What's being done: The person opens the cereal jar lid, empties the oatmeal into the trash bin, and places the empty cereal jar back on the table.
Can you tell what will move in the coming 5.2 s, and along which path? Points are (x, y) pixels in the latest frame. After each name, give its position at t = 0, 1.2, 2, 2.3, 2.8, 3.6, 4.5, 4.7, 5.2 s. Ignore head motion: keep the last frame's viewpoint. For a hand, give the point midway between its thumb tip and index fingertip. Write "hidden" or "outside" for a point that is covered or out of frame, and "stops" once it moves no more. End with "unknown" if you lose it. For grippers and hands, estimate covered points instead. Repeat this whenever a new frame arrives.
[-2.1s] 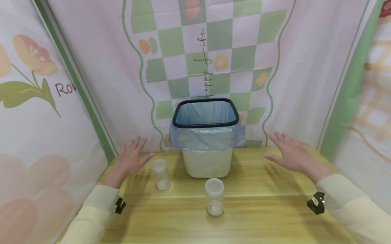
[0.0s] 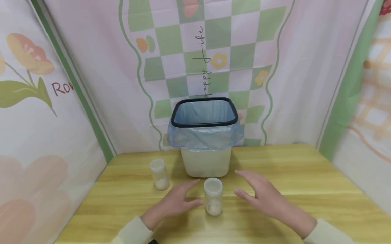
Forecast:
clear plastic oatmeal jar: (213, 199) (213, 200) (213, 200) (213, 201) (211, 204) (208, 202) (209, 201) (208, 201) (206, 208)
left hand: (209, 190) (225, 197) (225, 197) (224, 198) (221, 202) (218, 201) (220, 199) (219, 199) (216, 207)
right hand: (243, 180) (221, 187) (221, 186) (222, 185) (221, 189) (222, 187) (222, 187) (221, 187) (221, 193)

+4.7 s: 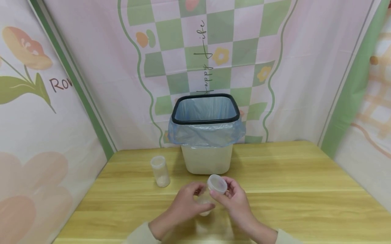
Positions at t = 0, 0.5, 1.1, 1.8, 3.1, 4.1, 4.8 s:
clear plastic oatmeal jar: (209, 199) (207, 206) (207, 201) (210, 200) (205, 204) (209, 202) (207, 208)
left hand: (220, 197) (217, 206) (218, 200) (221, 200) (215, 201) (220, 200) (217, 204)

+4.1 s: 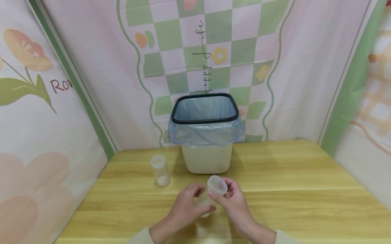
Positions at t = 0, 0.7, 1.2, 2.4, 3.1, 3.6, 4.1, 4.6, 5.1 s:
translucent round jar lid: (218, 184) (214, 189) (211, 183) (214, 182) (213, 188) (211, 180) stops

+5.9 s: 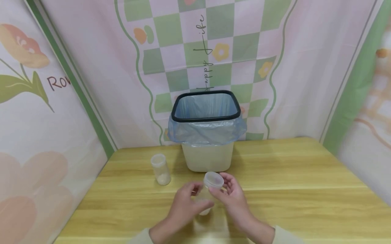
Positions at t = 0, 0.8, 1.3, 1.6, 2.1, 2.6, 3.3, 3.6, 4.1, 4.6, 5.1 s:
clear plastic oatmeal jar: (208, 198) (208, 200) (209, 199) (209, 198) (207, 196) (206, 194) (204, 191) stops
translucent round jar lid: (214, 180) (216, 182) (215, 181) (216, 178) (226, 168) (243, 159) (255, 154) (257, 155) (259, 160) (263, 168) (265, 175)
left hand: (218, 195) (218, 198) (218, 197) (218, 198) (217, 196) (215, 195) (212, 192) stops
right hand: (222, 181) (223, 182) (222, 181) (224, 178) (234, 169) (250, 160) (262, 154) (263, 155) (265, 159) (269, 168) (272, 174)

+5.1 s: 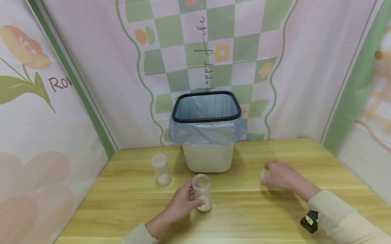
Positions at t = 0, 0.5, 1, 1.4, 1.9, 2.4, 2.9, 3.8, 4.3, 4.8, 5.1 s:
right hand: (273, 175) (273, 177) (273, 177) (273, 179) (274, 180) (272, 176) (265, 173) (245, 188) (237, 190) (229, 191) (224, 193)

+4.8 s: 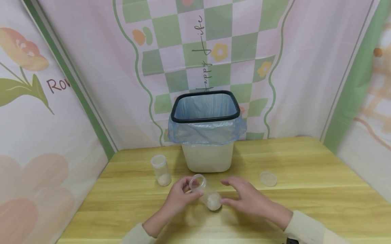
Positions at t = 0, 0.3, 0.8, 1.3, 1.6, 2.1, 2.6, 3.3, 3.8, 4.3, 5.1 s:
clear plastic oatmeal jar: (205, 192) (208, 193) (210, 193) (210, 193) (211, 193) (214, 189) (221, 184) (228, 180) (234, 175) (241, 164) (257, 117)
left hand: (208, 187) (209, 188) (211, 190) (211, 190) (211, 189) (205, 180) (192, 159) (191, 124) (195, 116) stops
right hand: (229, 191) (224, 193) (220, 195) (219, 196) (219, 196) (223, 193) (230, 189) (236, 185) (242, 180) (248, 169) (265, 123)

